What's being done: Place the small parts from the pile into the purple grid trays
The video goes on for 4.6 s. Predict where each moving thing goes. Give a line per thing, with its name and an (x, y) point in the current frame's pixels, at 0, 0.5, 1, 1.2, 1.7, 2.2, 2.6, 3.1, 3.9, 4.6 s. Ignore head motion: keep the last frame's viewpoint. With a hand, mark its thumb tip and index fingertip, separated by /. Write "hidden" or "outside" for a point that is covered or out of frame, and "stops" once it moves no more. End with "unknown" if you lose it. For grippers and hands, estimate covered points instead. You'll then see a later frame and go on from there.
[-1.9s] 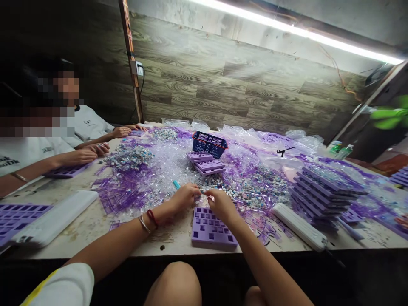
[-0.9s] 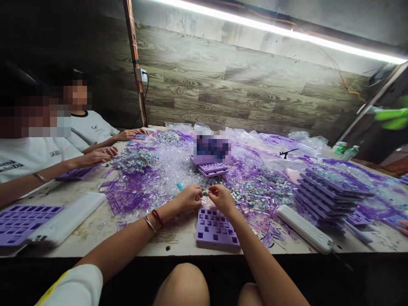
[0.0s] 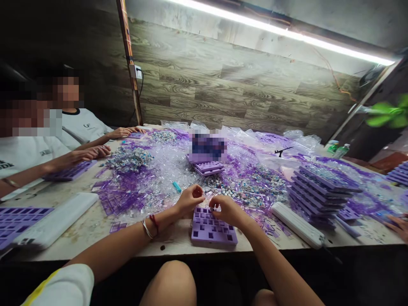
left hand: (206, 198)/(202, 195) (206, 199)/(204, 195) (206, 198)/(208, 197) (206, 198)/(208, 197) (207, 198)/(208, 197) (209, 203)/(209, 199) (212, 208)/(210, 205) (209, 211)/(209, 208) stops
right hand: (215, 212)/(208, 208) (212, 211)/(206, 212) (212, 210)/(208, 211) (212, 210)/(207, 211) (211, 209)/(207, 210) (214, 201)/(210, 200) (213, 207)/(212, 206) (214, 210)/(212, 208) stops

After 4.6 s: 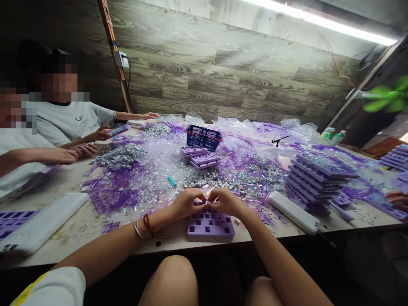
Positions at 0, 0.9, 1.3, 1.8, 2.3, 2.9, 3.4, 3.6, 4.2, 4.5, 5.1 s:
left hand: (206, 205)/(205, 204) (207, 207)/(207, 206) (201, 201)/(204, 202) (191, 188)/(198, 183) (194, 191)/(196, 193) (192, 189)/(194, 193) (191, 189)/(195, 192) (190, 188)/(194, 192) (195, 195)/(202, 190) (200, 202)/(204, 200) (199, 205)/(204, 205)
right hand: (210, 204)/(209, 205) (209, 204)/(207, 208) (211, 204)/(206, 204) (206, 188)/(199, 179) (200, 186)/(197, 186) (203, 186)/(197, 184) (208, 186)/(201, 183) (211, 185)/(206, 178) (217, 204)/(211, 202) stops

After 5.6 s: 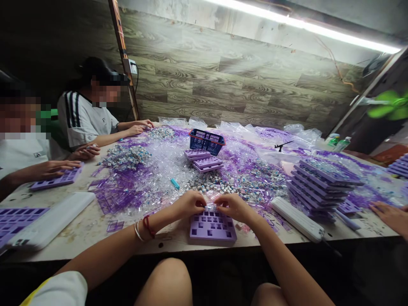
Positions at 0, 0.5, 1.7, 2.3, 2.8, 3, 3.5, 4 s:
left hand: (201, 209)/(207, 209) (201, 209)/(207, 202) (201, 208)/(202, 207) (204, 209)/(201, 210) (203, 210)/(201, 212) (203, 211)/(202, 213) (193, 191)/(200, 193) (188, 188)/(197, 188)
right hand: (218, 208)/(212, 207) (214, 206)/(210, 202) (209, 209)/(204, 208) (205, 209)/(203, 212) (205, 208)/(203, 210) (205, 207)/(204, 211) (210, 203)/(203, 203) (205, 195)/(198, 191)

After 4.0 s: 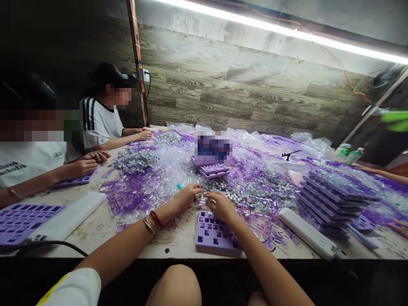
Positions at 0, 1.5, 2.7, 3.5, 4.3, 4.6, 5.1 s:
left hand: (195, 193)/(204, 194) (210, 201)/(211, 199) (209, 194)/(209, 196) (209, 197)/(206, 190) (210, 207)/(207, 199) (210, 209)/(208, 200) (207, 212)/(207, 207)
right hand: (212, 201)/(204, 197) (224, 204)/(220, 203) (207, 217)/(199, 220) (220, 211)/(216, 211) (209, 205)/(207, 202) (210, 206)/(207, 205) (210, 211)/(208, 210)

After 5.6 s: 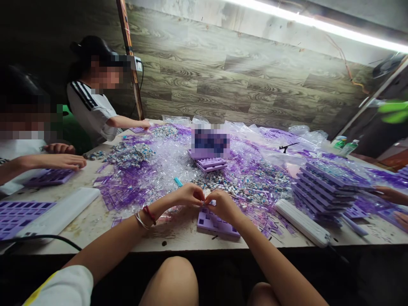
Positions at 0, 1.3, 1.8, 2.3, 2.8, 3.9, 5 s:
left hand: (204, 207)/(204, 203) (201, 239)/(212, 233) outside (200, 212)/(202, 209) (211, 193)/(207, 187) (206, 211)/(208, 207) (203, 213)/(205, 208)
right hand: (207, 205)/(203, 206) (204, 223)/(201, 209) (221, 236)/(218, 221) (226, 239)/(218, 231) (245, 211)/(236, 208) (209, 183)/(205, 177) (226, 203)/(221, 196)

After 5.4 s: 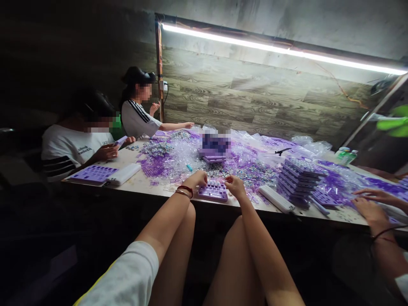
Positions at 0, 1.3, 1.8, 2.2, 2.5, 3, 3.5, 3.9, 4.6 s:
right hand: (226, 183)/(225, 181) (224, 182)/(224, 180) (225, 182)/(225, 181) (225, 182)/(225, 181) (224, 181)/(225, 181) (224, 181)/(225, 181) (225, 182)/(225, 181) (224, 182)/(225, 182) (214, 182)/(215, 180)

